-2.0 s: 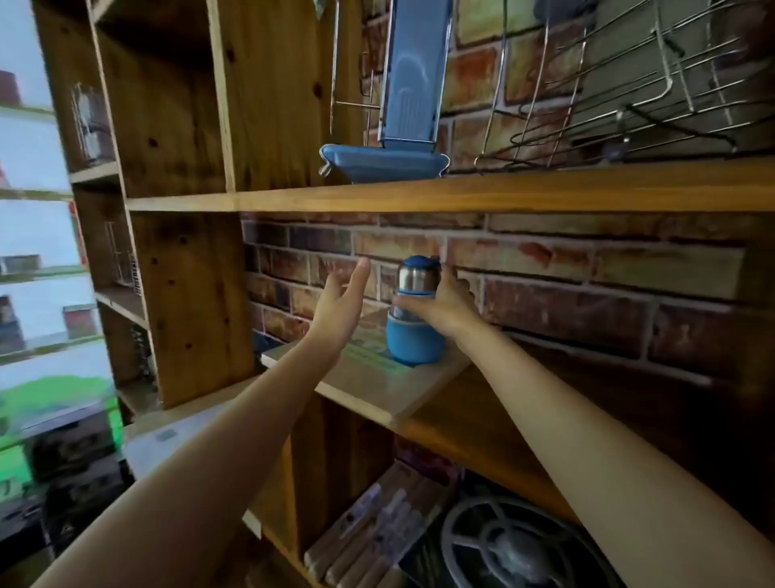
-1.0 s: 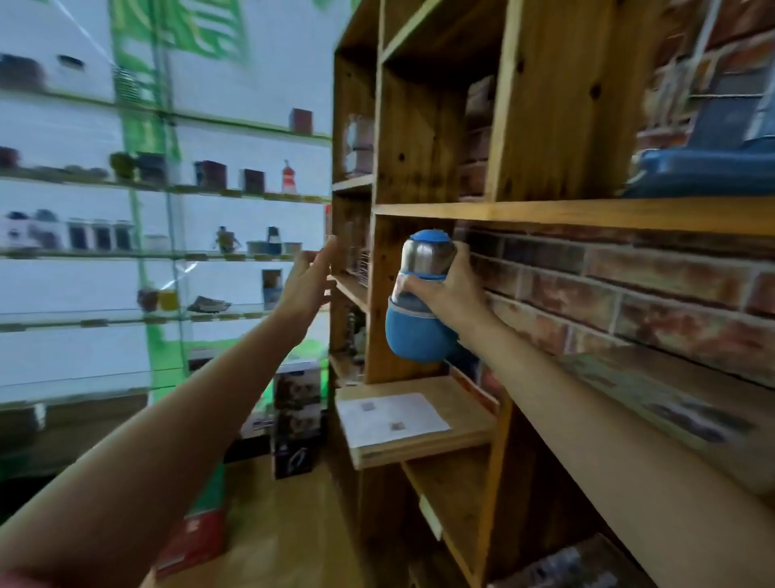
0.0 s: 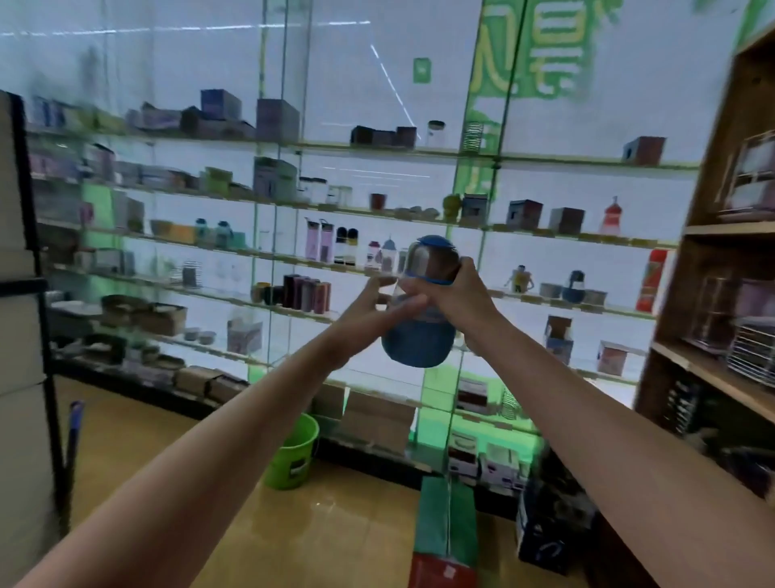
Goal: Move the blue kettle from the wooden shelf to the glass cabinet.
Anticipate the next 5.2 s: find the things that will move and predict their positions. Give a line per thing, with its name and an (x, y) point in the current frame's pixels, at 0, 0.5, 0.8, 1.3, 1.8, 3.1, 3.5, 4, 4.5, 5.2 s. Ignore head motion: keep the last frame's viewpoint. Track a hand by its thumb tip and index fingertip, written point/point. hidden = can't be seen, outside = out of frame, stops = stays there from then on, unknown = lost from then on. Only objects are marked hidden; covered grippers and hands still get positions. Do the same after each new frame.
blue kettle with steel cap: (423, 303) (390, 272) (361, 278) (351, 268) (376, 271) (445, 288) (441, 334) (436, 378) (435, 382) (436, 388)
left hand: (426, 298)/(402, 278) (407, 287)/(396, 266) (373, 291)/(363, 273) (359, 276)/(355, 266) (381, 277)/(379, 269) (439, 291)/(448, 285) (438, 340)/(445, 332) (434, 385)/(437, 375) (433, 391)/(433, 380) (440, 398)/(440, 386)
right hand: (401, 277)/(436, 263) (390, 247)/(403, 243) (394, 264)/(400, 263) (387, 260)/(393, 259) (401, 260)/(407, 260) (452, 274)/(455, 280) (439, 320)/(444, 318) (430, 372)/(441, 366) (428, 376)/(438, 372) (435, 386)/(446, 381)

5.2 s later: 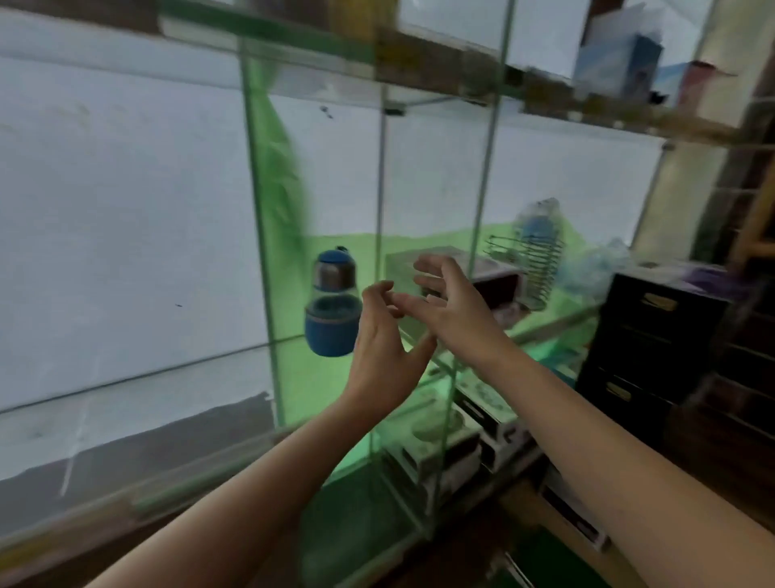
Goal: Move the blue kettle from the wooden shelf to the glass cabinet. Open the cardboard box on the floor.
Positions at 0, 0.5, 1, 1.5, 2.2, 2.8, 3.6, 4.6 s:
green and yellow cardboard box: (547, 561) (547, 561) (547, 561) (547, 561) outside outside outside outside
left hand: (430, 331)/(392, 283) (654, 427)/(630, 375) outside/(717, 577) outside outside outside outside outside
right hand: (386, 290)/(408, 253) (654, 418)/(694, 373) outside outside outside outside outside outside

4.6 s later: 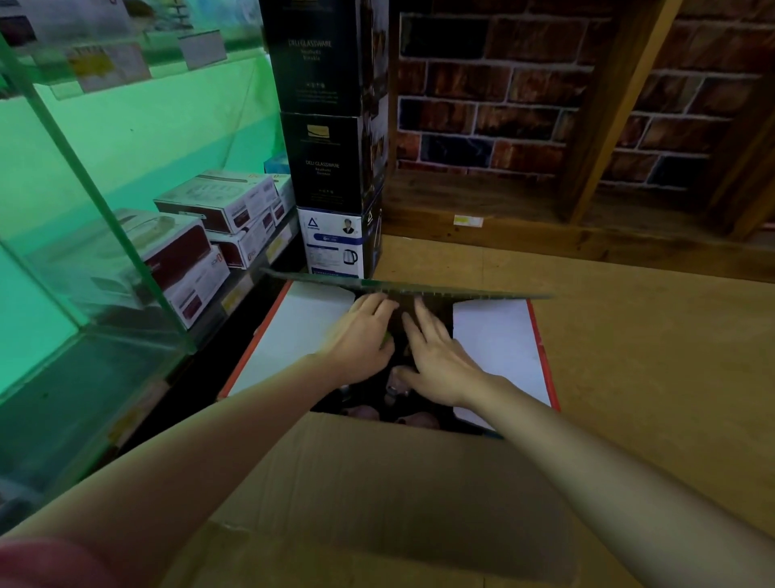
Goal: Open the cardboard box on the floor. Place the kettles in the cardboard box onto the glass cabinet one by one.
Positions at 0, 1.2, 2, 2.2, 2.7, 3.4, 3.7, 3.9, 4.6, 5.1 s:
green and yellow cardboard box: (390, 412) (391, 382) (386, 381) (374, 382) (369, 389) (412, 405) (410, 409) (405, 410) (402, 410) (391, 394)
left hand: (389, 336)/(395, 297) (408, 308)/(405, 275) (294, 333)/(280, 270) (268, 354)/(255, 295) (303, 353)/(295, 294) (437, 309)/(412, 264) (436, 325)/(413, 283) (419, 330)/(394, 290) (426, 339)/(407, 289) (439, 381)/(425, 322)
right hand: (393, 366)/(405, 307) (412, 329)/(413, 275) (285, 359)/(272, 295) (272, 365)/(259, 308) (357, 370)/(356, 325) (510, 358)/(498, 309) (532, 367)/(510, 317) (531, 364)/(505, 322) (492, 358)/(486, 304) (455, 413)/(446, 358)

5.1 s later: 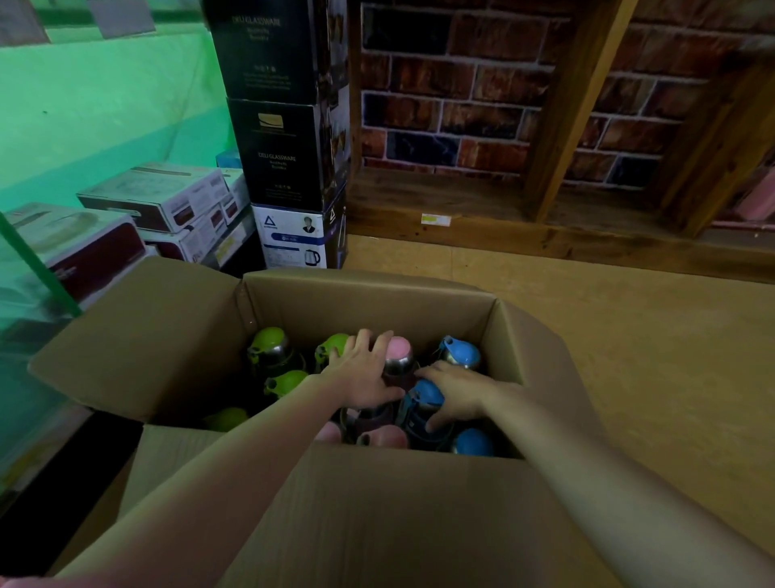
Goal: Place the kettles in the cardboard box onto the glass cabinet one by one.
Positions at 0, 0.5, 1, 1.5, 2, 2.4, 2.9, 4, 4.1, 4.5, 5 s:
blue kettle with steel cap: (424, 410) (412, 371) (263, 237) hidden hidden hidden hidden hidden hidden hidden hidden
left hand: (406, 391)/(390, 327) (414, 388)/(399, 326) (287, 212)/(269, 197) unknown
right hand: (424, 425)/(413, 365) (400, 362)/(388, 325) (219, 186)/(212, 134) unknown

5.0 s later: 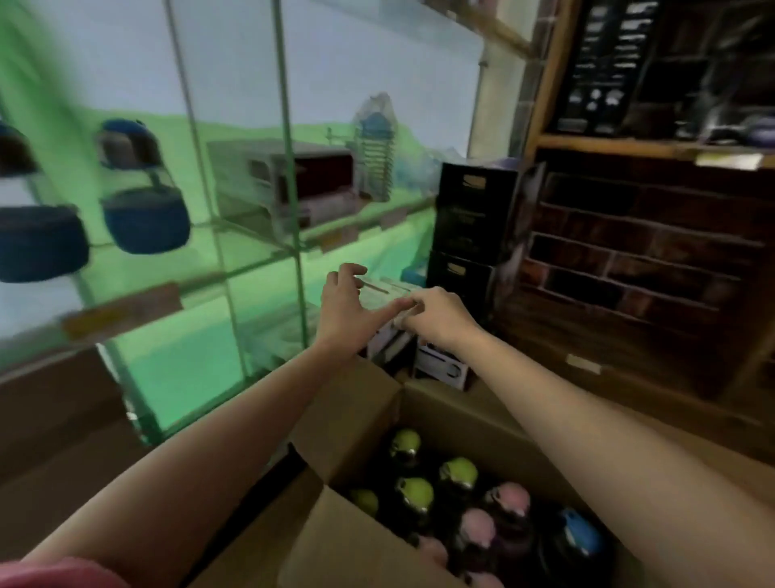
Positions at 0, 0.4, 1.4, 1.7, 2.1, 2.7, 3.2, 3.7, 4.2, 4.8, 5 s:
blue kettle with steel cap: (574, 543) (574, 543) (566, 510) (520, 423) (296, 269) (82, 185) (106, 208) stops
left hand: (412, 300)/(367, 271) (519, 456)/(486, 414) (566, 533)/(539, 442) (535, 446)/(522, 382) (321, 272)/(309, 230) (116, 166)/(90, 158) (138, 186)/(63, 160) (218, 228)/(146, 165) (500, 422)/(457, 361) outside/(538, 491) outside/(528, 497)
right hand: (400, 319)/(397, 315) (515, 457)/(515, 445) (541, 492)/(554, 448) (491, 400)/(506, 340) (248, 242)/(285, 184) (84, 149)/(102, 113) (101, 156)/(126, 114) (212, 194)/(240, 160) (495, 393)/(506, 365) outside/(556, 546) outside

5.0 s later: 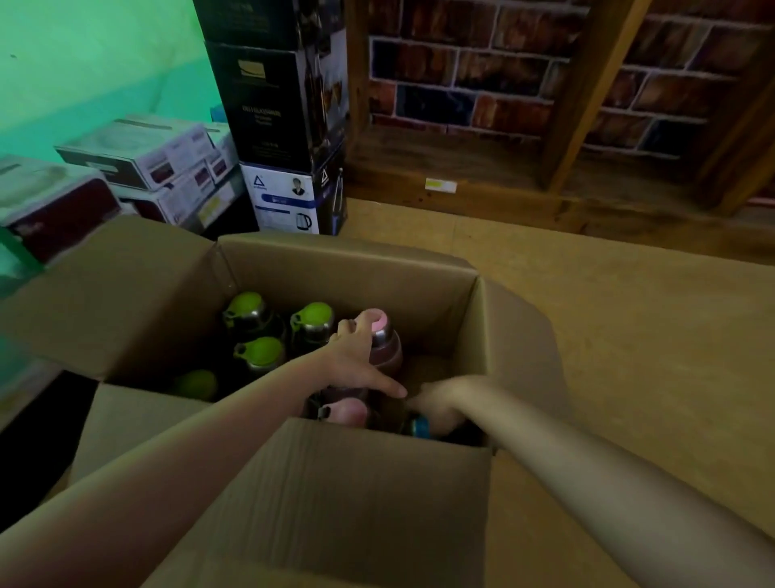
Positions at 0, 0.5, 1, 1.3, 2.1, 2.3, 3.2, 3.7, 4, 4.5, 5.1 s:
blue kettle with steel cap: (423, 427) (381, 349) hidden hidden hidden hidden hidden hidden hidden hidden hidden
pink kettle with steel cap: (345, 393) (345, 393) (345, 393) (345, 393) (345, 393) (345, 393) (345, 393) (345, 393) (332, 374) (286, 333) hidden
left hand: (403, 392)/(375, 312) (377, 380)/(349, 290) outside unknown
right hand: (425, 435)/(401, 406) (366, 341)/(357, 306) unknown

